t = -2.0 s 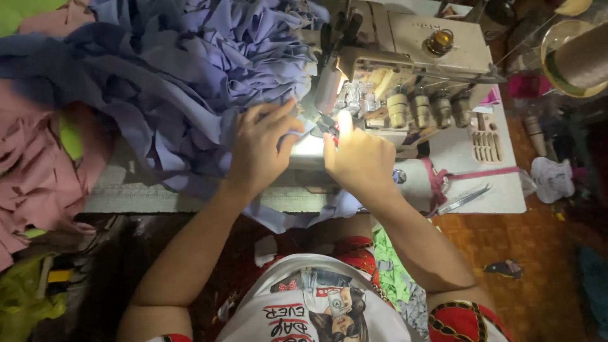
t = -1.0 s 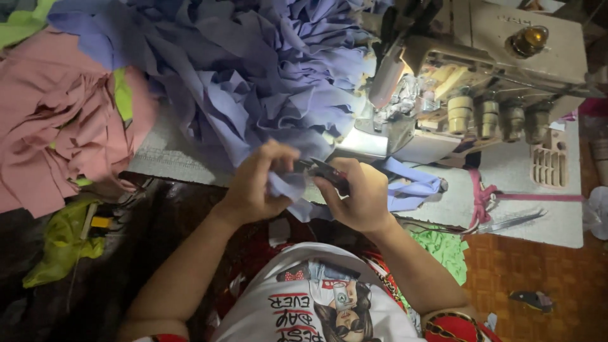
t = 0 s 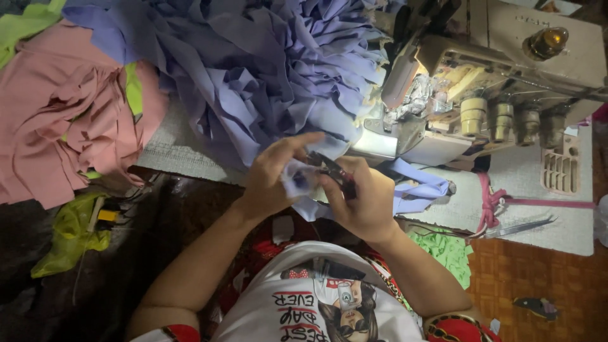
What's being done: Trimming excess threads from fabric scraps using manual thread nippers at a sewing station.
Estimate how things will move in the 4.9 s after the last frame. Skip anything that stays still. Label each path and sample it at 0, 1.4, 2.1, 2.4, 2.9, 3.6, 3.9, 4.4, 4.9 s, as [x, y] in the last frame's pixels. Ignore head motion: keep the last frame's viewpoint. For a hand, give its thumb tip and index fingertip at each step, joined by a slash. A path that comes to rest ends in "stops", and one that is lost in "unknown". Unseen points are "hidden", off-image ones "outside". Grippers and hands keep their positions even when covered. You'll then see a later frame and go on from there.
black thread nippers: [334, 171] [335, 166] [339, 170] [331, 165] [342, 163] [343, 165] [323, 160] [346, 163] [324, 164]
thick bunch of lavender fabric strips: [298, 179] [283, 185] [279, 174] [281, 181] [278, 175] [274, 174] [275, 186] [277, 171] [281, 179]
left hand: [326, 175]/[320, 142] [305, 173]/[304, 170] [297, 162]/[296, 160] [303, 172]/[303, 165] [304, 161]/[295, 158] [300, 159]/[297, 157] [297, 168]/[301, 170] [305, 155]/[290, 150] [304, 178]/[294, 168]
right hand: [326, 174]/[336, 168] [323, 168]/[333, 165] [330, 177]/[341, 171] [321, 166]/[331, 162] [332, 171]/[343, 168] [337, 172]/[343, 170] [313, 163]/[324, 162] [333, 170]/[342, 168] [314, 163]/[322, 161]

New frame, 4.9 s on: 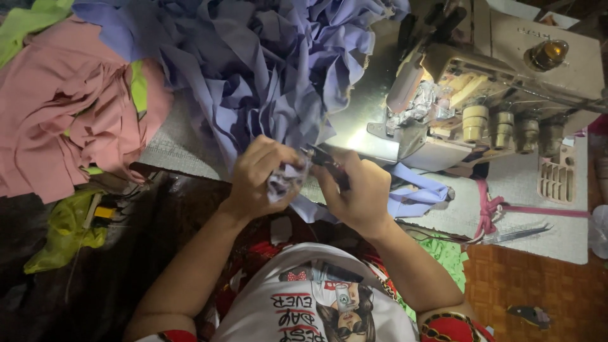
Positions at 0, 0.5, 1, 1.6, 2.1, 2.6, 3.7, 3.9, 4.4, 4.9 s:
black thread nippers: [329, 164] [343, 157] [319, 169] [327, 157] [334, 169] [318, 173] [312, 171] [332, 158] [304, 169] [312, 155]
thick bunch of lavender fabric strips: [286, 179] [280, 170] [288, 166] [268, 187] [265, 178] [274, 169] [284, 160] [271, 161] [278, 153] [246, 170]
left hand: [308, 178]/[299, 168] [303, 155]/[300, 154] [316, 157]/[308, 148] [293, 181]/[290, 173] [290, 169]/[287, 167] [299, 169]/[291, 138] [306, 162]/[304, 141] [287, 156]/[288, 148] [303, 169]/[296, 137] [263, 152]/[266, 153]
right hand: [319, 164]/[327, 162] [333, 163]/[341, 159] [307, 169]/[319, 174] [314, 159]/[325, 157] [325, 177]/[338, 174] [308, 175]/[321, 171] [305, 170]/[310, 168] [323, 165]/[328, 166] [291, 171]/[305, 164] [301, 159]/[312, 162]

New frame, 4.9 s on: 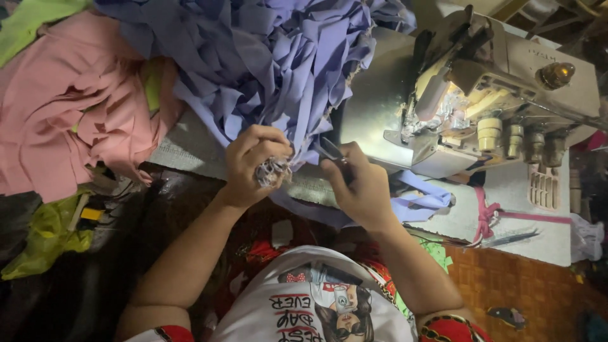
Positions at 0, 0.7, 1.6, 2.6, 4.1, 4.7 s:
black thread nippers: [337, 159] [333, 159] [327, 164] [328, 167] [326, 166] [308, 181]
thick bunch of lavender fabric strips: [274, 171] [274, 176] [274, 182] [282, 170] [274, 192] [287, 178]
left hand: [292, 154]/[294, 155] [291, 178]/[287, 160] [296, 186]/[293, 168] [302, 179]/[295, 154] [288, 191]/[301, 183] [311, 182]/[308, 163]
right hand: [327, 162]/[336, 165] [326, 160]/[330, 162] [317, 163]/[324, 161] [316, 167]/[325, 161] [317, 167]/[327, 169] [312, 187]/[311, 186]

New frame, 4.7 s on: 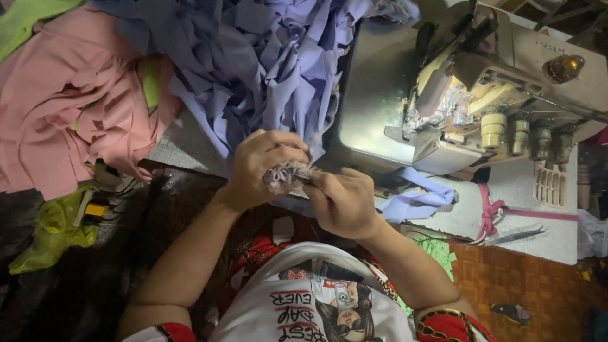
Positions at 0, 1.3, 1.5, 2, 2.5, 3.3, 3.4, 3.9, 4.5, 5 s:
black thread nippers: [308, 179] [331, 163] [317, 164] [317, 162] [323, 158] [328, 156] [322, 157] [316, 152] stops
thick bunch of lavender fabric strips: [286, 176] [263, 169] [266, 174] [265, 177] [272, 171] [263, 165] [261, 166] [251, 166] [243, 167] [245, 163]
left hand: [310, 181]/[307, 160] [289, 166]/[283, 161] [286, 167]/[285, 162] [280, 168]/[286, 163] [295, 169]/[286, 159] [282, 178]/[288, 156] [284, 175]/[287, 157] [277, 170]/[278, 159] [271, 175]/[270, 160] [277, 169]/[269, 159]
right hand: [311, 185]/[311, 184] [324, 169]/[326, 169] [306, 169]/[315, 171] [307, 166]/[316, 167] [314, 156]/[321, 157] [322, 161]/[322, 161] [311, 162]/[317, 162] [305, 156]/[313, 158] [307, 151]/[318, 153] [305, 147]/[313, 150]

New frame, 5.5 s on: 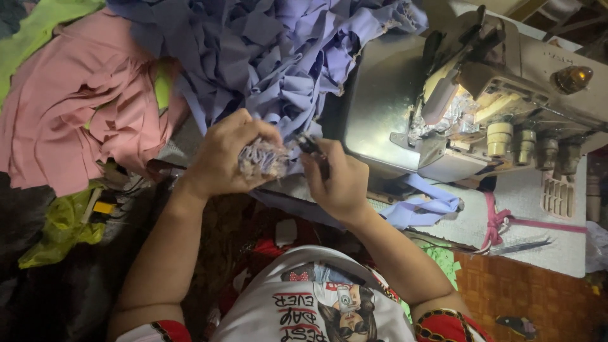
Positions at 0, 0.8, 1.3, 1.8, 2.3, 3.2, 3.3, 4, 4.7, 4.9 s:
black thread nippers: [315, 153] [340, 139] [325, 153] [316, 152] [305, 142] [306, 133] [313, 135] [315, 125] [316, 131] [312, 132]
thick bunch of lavender fabric strips: [262, 159] [195, 76] [154, 89] stops
small bunch of lavender fabric strips: hidden hidden hidden hidden hidden [282, 125] [283, 120] [272, 130] [263, 123] [262, 127]
left hand: [286, 172]/[280, 140] [187, 69]/[190, 75] [255, 99]/[256, 76] [237, 99]/[233, 80] [270, 114]/[271, 96] [292, 137]/[300, 121] [285, 119]/[294, 114] [289, 134]/[285, 114] [272, 113]/[275, 112] [264, 116]/[266, 130]
right hand: [306, 153]/[314, 152] [328, 145]/[338, 149] [311, 163]/[322, 158] [297, 157]/[311, 151] [290, 148]/[301, 146] [295, 141]/[303, 130] [309, 137]/[307, 136] [302, 133]/[310, 129] [304, 140]/[311, 140] [302, 143]/[313, 140]

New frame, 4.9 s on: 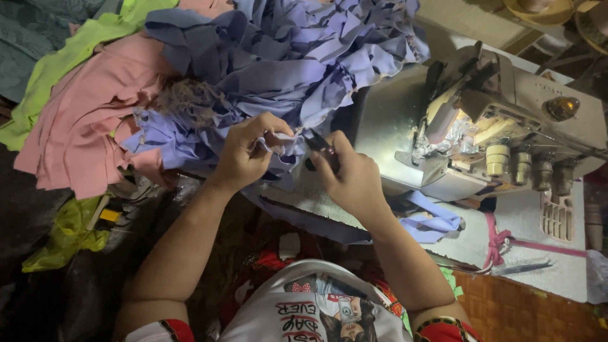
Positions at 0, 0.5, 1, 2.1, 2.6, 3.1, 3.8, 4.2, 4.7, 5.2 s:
black thread nippers: [324, 148] [320, 145] [309, 150] [328, 135] [344, 100] [377, 73] [335, 134] [334, 128] [354, 119] [317, 123]
small bunch of lavender fabric strips: [279, 142] [284, 153] [289, 146] [307, 130] [298, 101] [354, 62] [265, 113] [293, 126] [259, 107] [263, 130]
left hand: [281, 132]/[283, 144] [285, 143]/[292, 145] [312, 155]/[316, 135] [320, 138]/[328, 121] [310, 96]/[312, 91] [370, 64]/[364, 55] [293, 109]/[285, 110] [324, 139]/[311, 113] [281, 111]/[285, 100] [287, 130]/[289, 117]
right hand: [314, 158]/[324, 156] [309, 151]/[320, 144] [303, 157]/[309, 152] [324, 145]/[328, 142] [335, 113]/[346, 113] [370, 82]/[371, 84] [325, 143]/[329, 144] [321, 135]/[327, 128] [348, 132]/[349, 131] [310, 132]/[317, 126]

